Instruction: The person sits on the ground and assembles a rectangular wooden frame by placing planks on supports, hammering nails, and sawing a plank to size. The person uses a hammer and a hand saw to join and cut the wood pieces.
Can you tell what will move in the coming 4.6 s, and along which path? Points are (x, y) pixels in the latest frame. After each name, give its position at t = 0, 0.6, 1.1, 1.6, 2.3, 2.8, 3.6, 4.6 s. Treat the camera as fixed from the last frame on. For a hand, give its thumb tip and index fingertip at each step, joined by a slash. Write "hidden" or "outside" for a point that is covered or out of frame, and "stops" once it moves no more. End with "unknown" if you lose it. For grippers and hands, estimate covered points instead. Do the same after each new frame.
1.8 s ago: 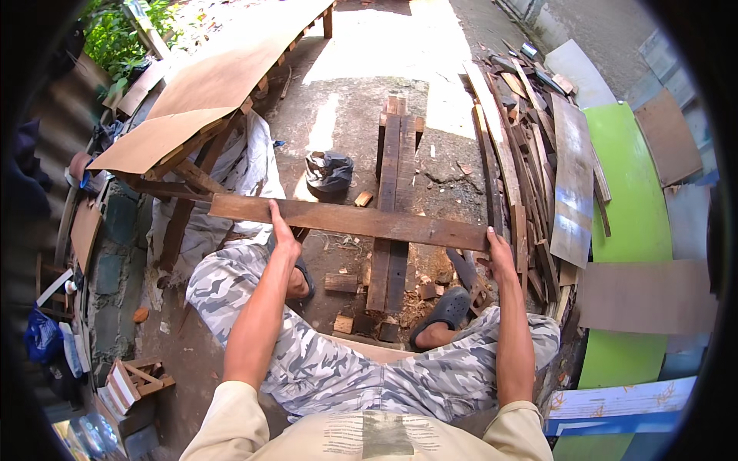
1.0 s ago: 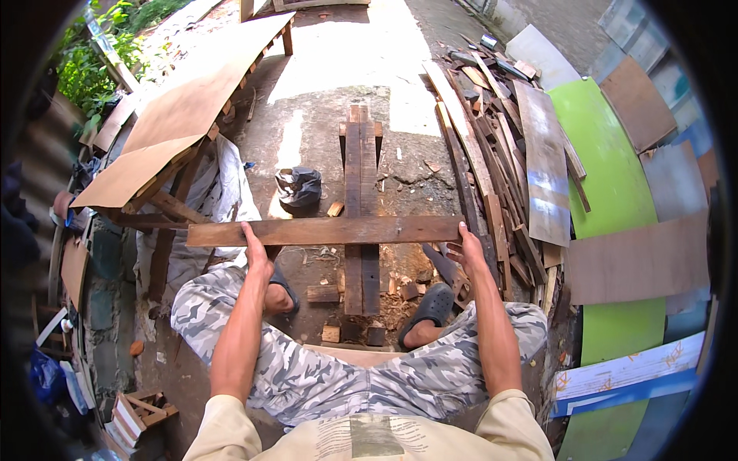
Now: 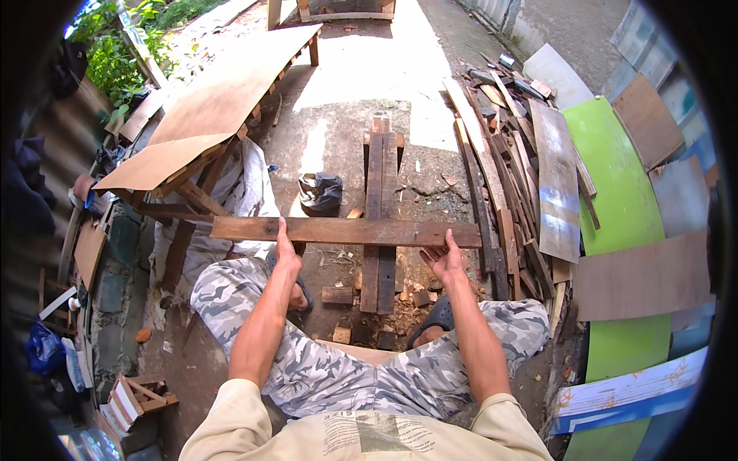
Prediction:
left hand: (280, 216)/(289, 223) (276, 219)/(285, 226) (276, 213)/(279, 218) (268, 206)/(277, 212) (274, 208)/(281, 222) (288, 213)/(296, 230) (281, 222)/(295, 238) (284, 231)/(299, 231)
right hand: (450, 228)/(434, 234) (461, 231)/(441, 234) (476, 236)/(469, 239) (487, 223)/(485, 258) (486, 232)/(487, 262) (489, 246)/(485, 269) (479, 243)/(495, 243) (432, 273)/(437, 240)

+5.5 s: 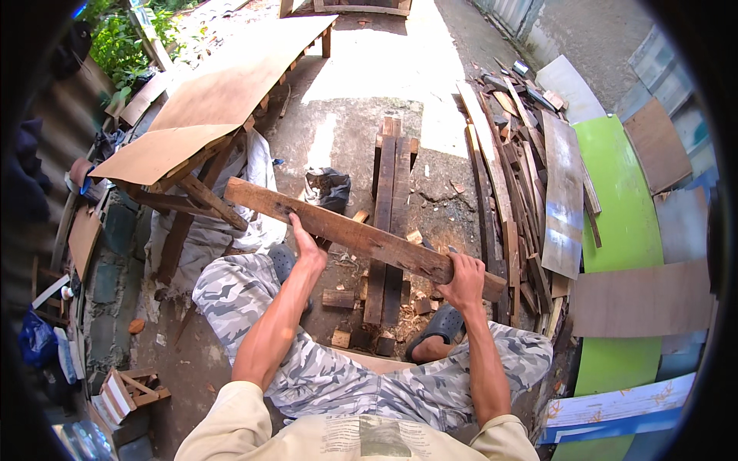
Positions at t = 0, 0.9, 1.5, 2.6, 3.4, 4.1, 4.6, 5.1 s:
reddish-brown wooden plank: (364, 240) (326, 227) (359, 227) (402, 233) (422, 235) (450, 238) (429, 252) (429, 252)
dark wooden frame with blackened rail: (399, 221) (399, 221) (399, 221) (399, 221) (399, 221) (399, 221) (399, 221) (383, 219)
left hand: (289, 213)/(310, 209) (279, 195)/(307, 192) (284, 185)/(316, 180) (466, 230)/(447, 227) (467, 253)/(468, 225) (389, 256)/(363, 253) (391, 249)/(376, 257) (386, 249)/(373, 254)
right hand: (440, 282)/(451, 254) (430, 319)/(434, 277) (435, 294)/(444, 263) (535, 229)/(529, 230) (468, 271)/(486, 246) (440, 262)/(460, 269) (417, 244)/(413, 255) (388, 241)/(391, 242)

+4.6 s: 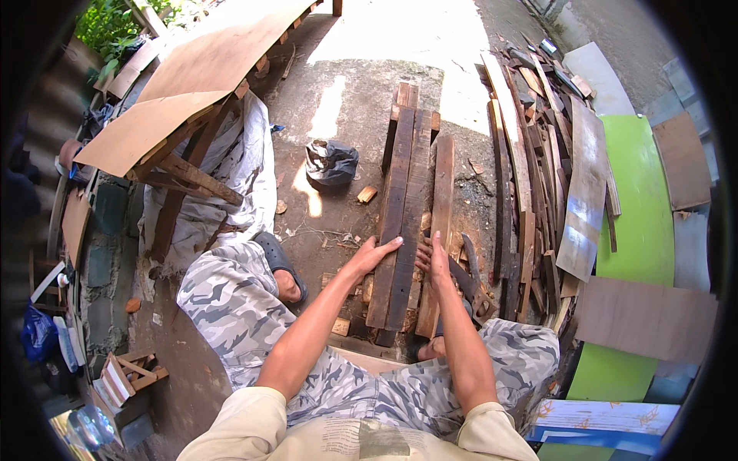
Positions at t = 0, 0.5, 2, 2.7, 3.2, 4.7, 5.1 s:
dark wooden frame with reddish rail: (392, 213) (386, 212) (336, 219) (344, 212) (344, 198) stops
dark wooden frame with blackened rail: (412, 217) (399, 215) (451, 247) (437, 247) (429, 244) (440, 226) (437, 223)
left hand: (403, 239)/(385, 242) (397, 239)/(382, 240) (341, 242)/(335, 248) (354, 248)/(364, 231) (408, 270)/(392, 250) (387, 271)/(374, 234) (387, 267)/(373, 231)
right hand: (432, 231)/(426, 240) (400, 228)/(403, 226) (454, 253)/(445, 256) (414, 244)/(425, 242) (398, 247)/(403, 240) (398, 306)/(398, 299) (385, 322)/(386, 316)

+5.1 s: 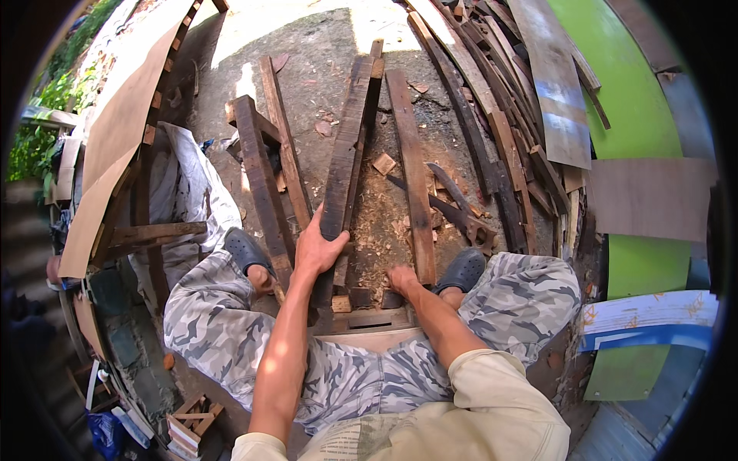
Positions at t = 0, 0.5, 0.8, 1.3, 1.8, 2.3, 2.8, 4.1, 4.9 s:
reddish-brown wooden plank: (414, 175) (414, 175) (416, 175) (420, 177) (420, 177) (420, 177) (422, 168) (533, 156) (540, 171)
dark wooden frame with blackened rail: (345, 179) (342, 176) (344, 176) (339, 180) (339, 177) (343, 180) (338, 178) (411, 168) (418, 178)
hand saw: (450, 212) (450, 212) (450, 212) (450, 212) (463, 224) hidden hidden hidden hidden
left hand: (345, 235)/(320, 202) (346, 230)/(321, 199) (344, 233)/(322, 201) (342, 232)/(324, 201) (334, 240)/(323, 221) (341, 234)/(328, 208) (343, 238)/(324, 205) (441, 218)/(429, 213) (446, 219)/(431, 211)
right hand: (387, 280)/(387, 273) (453, 202)/(454, 208) (405, 260)/(434, 244) (437, 233)/(451, 220) (470, 236)/(476, 229) (466, 236)/(478, 233) (426, 247)/(452, 226) (517, 181)/(502, 194) (525, 190)/(508, 204)

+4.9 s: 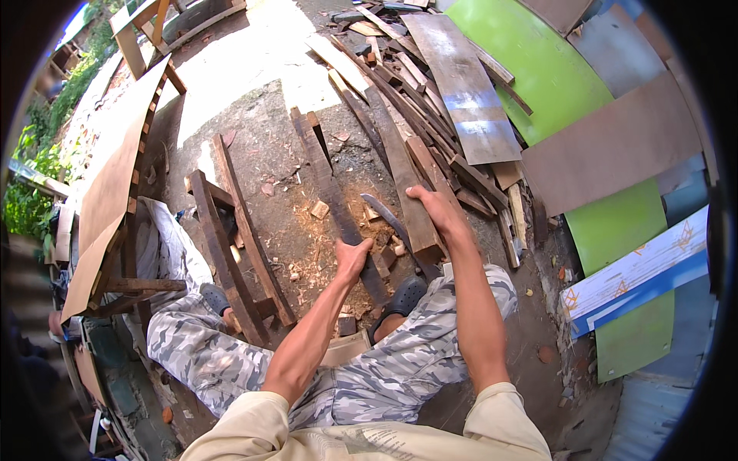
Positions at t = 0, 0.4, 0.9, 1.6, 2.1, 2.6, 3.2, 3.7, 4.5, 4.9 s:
reddish-brown wooden plank: (401, 167) (403, 144) (346, 128) (253, 258) (251, 254) (270, 249) (271, 248) (264, 267) (265, 285) (262, 285)
dark wooden frame with blackened rail: (341, 213) (353, 200) (351, 203) (339, 199) stops
left hand: (368, 241)/(357, 238) (390, 231)/(367, 231) (390, 233)/(362, 230) (369, 257)/(367, 267) (371, 264)/(361, 269) (293, 263)/(275, 226) (287, 265)/(274, 233) (276, 281)/(262, 256) (281, 300)/(271, 265) (279, 300)/(271, 267)
right hand: (410, 190)/(409, 210) (411, 191)/(423, 188) (392, 211)/(410, 178) (373, 259)/(354, 223) (372, 248)/(359, 214) (385, 248)/(418, 214) (365, 265)/(398, 252) (368, 262)/(398, 250) (368, 265)/(403, 250) (370, 269)/(399, 249)

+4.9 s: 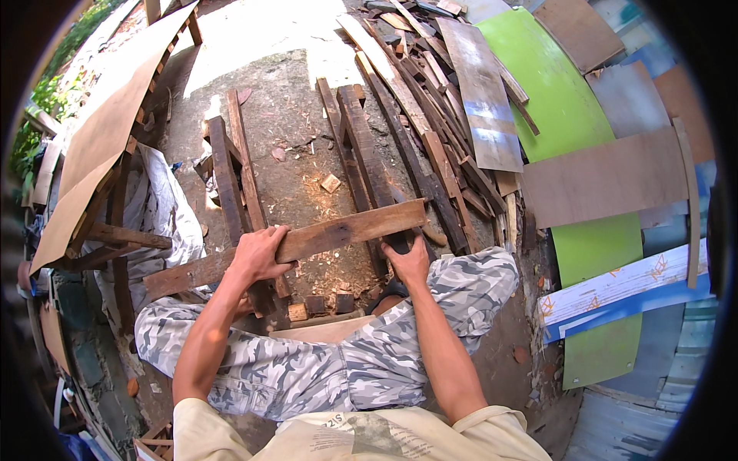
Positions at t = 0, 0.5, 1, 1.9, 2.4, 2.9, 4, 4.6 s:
reddish-brown wooden plank: (287, 245) (292, 257) (278, 262) (294, 272) (288, 263) (289, 270) (280, 269) (277, 270)
left hand: (290, 266)/(286, 230) (288, 276)/(289, 239) (283, 281)/(280, 243) (292, 291)/(292, 254) (286, 284)/(287, 246) (294, 289)/(290, 251) (237, 281)/(242, 283) (234, 283)/(243, 286)
right hand: (385, 247)/(413, 232) (385, 249)/(427, 232) (387, 246)/(429, 227) (398, 254)/(427, 235) (389, 256)/(420, 231) (392, 249)/(432, 226) (398, 244)/(431, 217) (394, 245)/(426, 217)

